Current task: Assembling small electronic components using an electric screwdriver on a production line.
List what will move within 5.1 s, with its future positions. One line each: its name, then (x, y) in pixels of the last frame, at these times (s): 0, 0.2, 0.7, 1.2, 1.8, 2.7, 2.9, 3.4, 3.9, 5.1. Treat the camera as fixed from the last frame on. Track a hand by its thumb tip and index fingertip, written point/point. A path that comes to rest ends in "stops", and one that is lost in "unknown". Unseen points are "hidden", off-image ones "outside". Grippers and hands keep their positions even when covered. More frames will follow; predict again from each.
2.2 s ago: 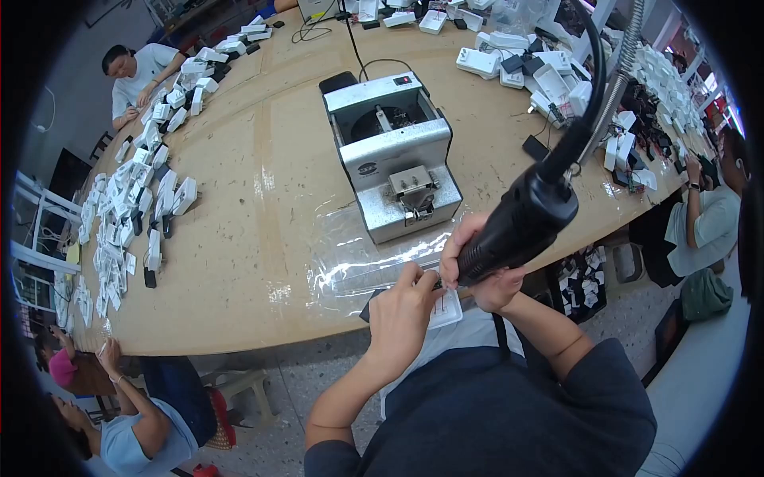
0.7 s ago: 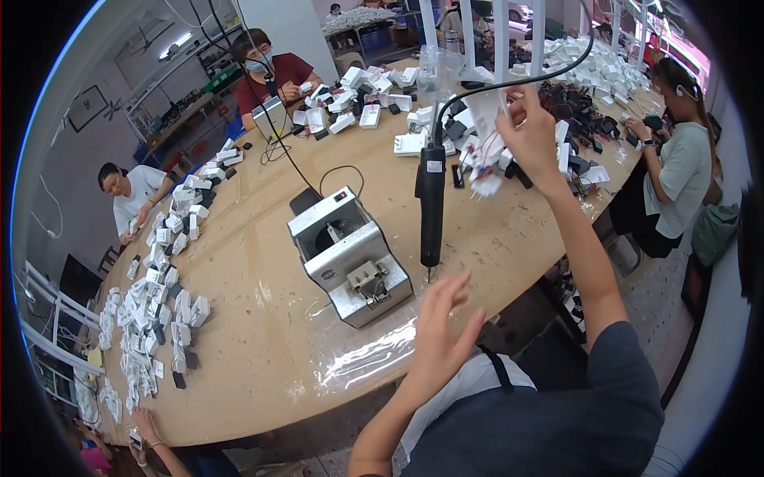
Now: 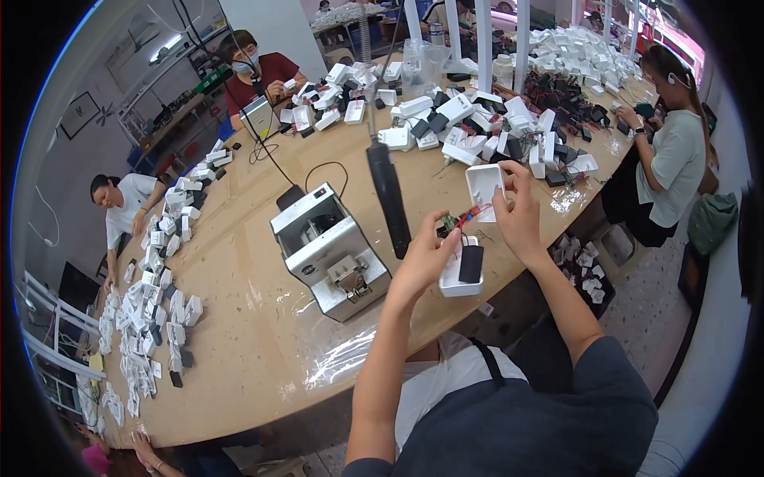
black electric screwdriver: (388, 197) (388, 197) (388, 197) (388, 197) (388, 197) (388, 197) (388, 197) (388, 197) (388, 197) (369, 194)
white housing with wired circuit board: (485, 191) (482, 200) (501, 195) (534, 151) (436, 278) (386, 352) (389, 354) (388, 354) (392, 355) (398, 356)
white housing with wired circuit board: (461, 270) (437, 266) (446, 318) (502, 280) (427, 188) stops
left hand: (454, 229)/(445, 214) (438, 234)/(450, 229) (442, 282)/(459, 278) (492, 244)/(491, 236) (420, 353)/(407, 320) (364, 355)/(353, 331) (373, 356)/(369, 329) (375, 361)/(378, 331) (377, 352)/(380, 330) (396, 355)/(391, 347)
right hand: (497, 191)/(501, 164) (494, 201)/(494, 176) (511, 191)/(513, 161) (547, 150)/(545, 133) (437, 349)/(428, 267) (408, 375)/(387, 357) (406, 375)/(384, 347) (407, 375)/(387, 344) (411, 377)/(387, 336) (430, 175)/(375, 184)

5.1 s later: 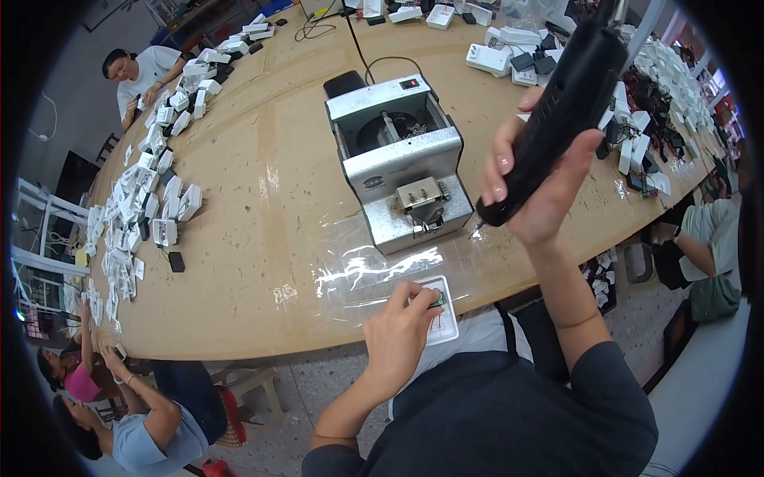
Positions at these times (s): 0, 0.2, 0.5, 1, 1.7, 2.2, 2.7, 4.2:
black electric screwdriver: (553, 122) (512, 108) (479, 110) (455, 118) (519, 237) (516, 243) (491, 255) (576, 152)
white housing with wired circuit board: (437, 311) (438, 310) (438, 309) (439, 310) (442, 317) (443, 318) (447, 319) (188, 229)
white housing with wired circuit board: (530, 129) (530, 129) (530, 129) (530, 129) (530, 129) (530, 129) (530, 129) (445, 272)
right hand: (591, 131)/(502, 103) (546, 162)/(445, 103) (496, 166)/(424, 109) (478, 200)/(391, 136) (527, 304)/(453, 231) (517, 315)/(448, 236) (473, 322)/(433, 245) (515, 238)/(549, 187)

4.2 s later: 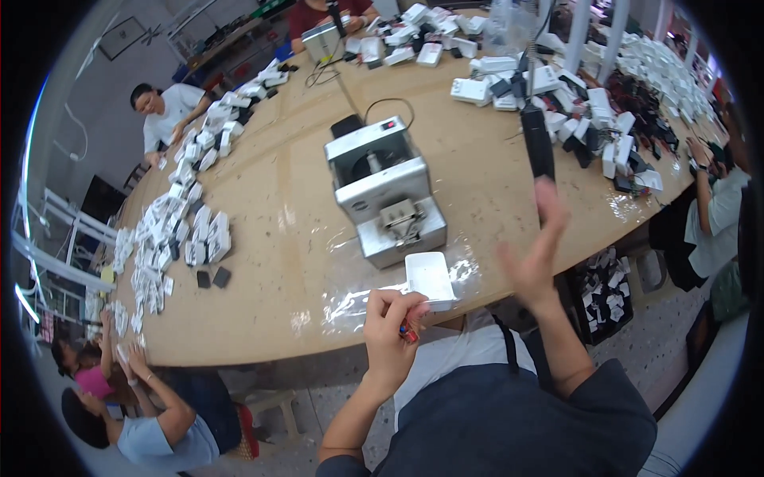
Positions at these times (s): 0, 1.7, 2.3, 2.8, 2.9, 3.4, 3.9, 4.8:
black electric screwdriver: (540, 153) (540, 153) (536, 150) (415, 140) (417, 142) (409, 141) (391, 136) (428, 218)
white housing with wired circuit board: (429, 279) (420, 318) (421, 316) (423, 314) (423, 314) (425, 315) stops
right hand: (491, 246)/(517, 197) (445, 341)/(443, 302) (561, 150)/(520, 141) (429, 170)/(393, 169) (429, 169)/(394, 168) (423, 168)/(376, 149) (359, 173)/(391, 130) (460, 264)/(406, 202)

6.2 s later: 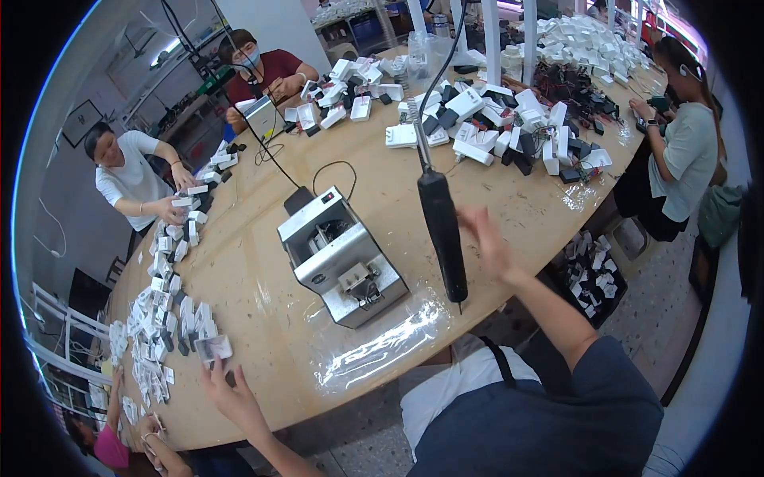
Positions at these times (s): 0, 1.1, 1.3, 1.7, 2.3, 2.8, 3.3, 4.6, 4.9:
black electric screwdriver: (443, 235) (443, 235) (443, 235) (443, 235) (443, 235) (443, 235) (408, 200) (346, 279) (366, 304)
white housing with wired circuit board: hidden (502, 317) (456, 354) (397, 355) (396, 362) (398, 360) (404, 362) (409, 362) (413, 363)
left hand: (237, 366)/(223, 356) (485, 313)/(476, 266) (426, 362)/(425, 325) (379, 390)/(361, 350) (394, 359)/(385, 352) (399, 357)/(391, 349) (402, 360)/(396, 353) (407, 356)/(399, 349) (409, 358)/(399, 350)
right hand: (470, 207)/(450, 204) (519, 300)/(499, 294) (490, 356)/(459, 339) (427, 369)/(409, 352) (426, 374)/(394, 352) (458, 227)/(468, 193) (440, 188)/(391, 212) (386, 311)/(358, 291) (407, 340)/(376, 314)

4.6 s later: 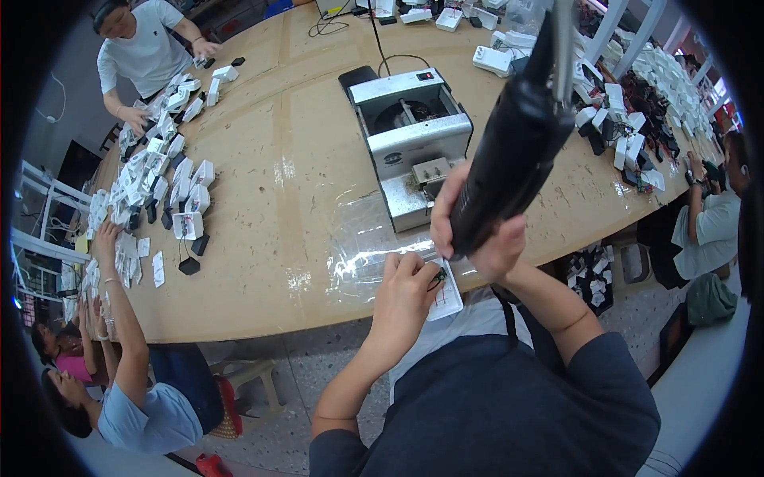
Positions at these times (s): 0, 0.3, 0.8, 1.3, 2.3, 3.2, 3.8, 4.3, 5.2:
black electric screwdriver: (506, 165) (500, 206) (493, 237) (525, 173) (543, 118) (543, 118) (543, 118) (543, 118) (562, 104)
white housing with wired circuit board: (442, 291) (445, 293) (445, 295) (291, 275) hidden hidden hidden hidden hidden
white housing with wired circuit board: (565, 119) (565, 119) (565, 119) (565, 119) (528, 266) (434, 287) (437, 287) stops
left hand: (440, 284)/(435, 273) (441, 286)/(435, 274) (435, 286)/(436, 274) (283, 269)/(274, 252) (480, 242)/(501, 231) (409, 283)/(404, 270) (425, 280)/(419, 265) (435, 294)/(434, 283) (437, 288)/(434, 274)
right hand: (521, 224)/(446, 191) (511, 267)/(447, 225) (482, 294)/(437, 247) (540, 193)/(500, 181) (581, 272)/(567, 271) (453, 315)/(438, 295) (453, 317)/(435, 288) (459, 312)/(453, 275) (599, 121)/(523, 105)

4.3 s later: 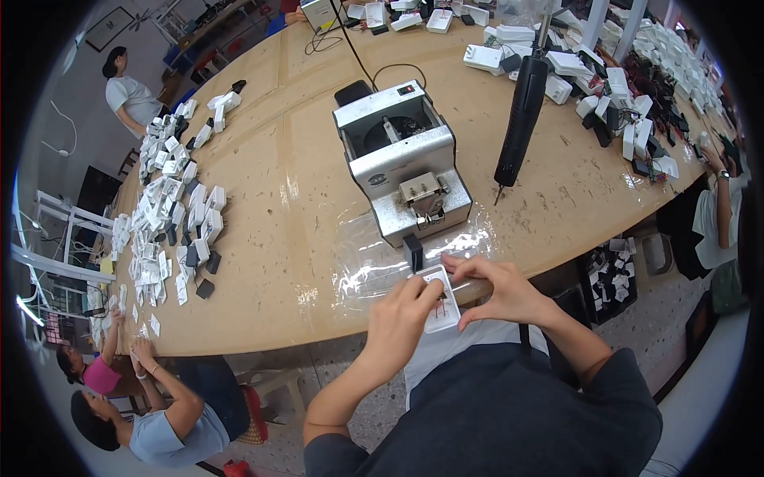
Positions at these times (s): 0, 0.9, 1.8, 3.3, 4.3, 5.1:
black electric screwdriver: (522, 122) (534, 102) (415, 137) (413, 251) (541, 160) (548, 118)
white housing with wired circuit board: (437, 299) (437, 304) (438, 302) (438, 311) (291, 295) (210, 268)
left hand: (436, 305)/(434, 295) (438, 299)/(434, 287) (439, 299)/(433, 288) (437, 299)/(431, 292) (291, 292)/(281, 280) (441, 304)/(440, 273)
right hand: (460, 323)/(453, 286) (586, 114)/(503, 107) (473, 178)/(403, 159) (503, 289)/(431, 253) (558, 168)/(501, 187) (548, 38)/(557, 22)

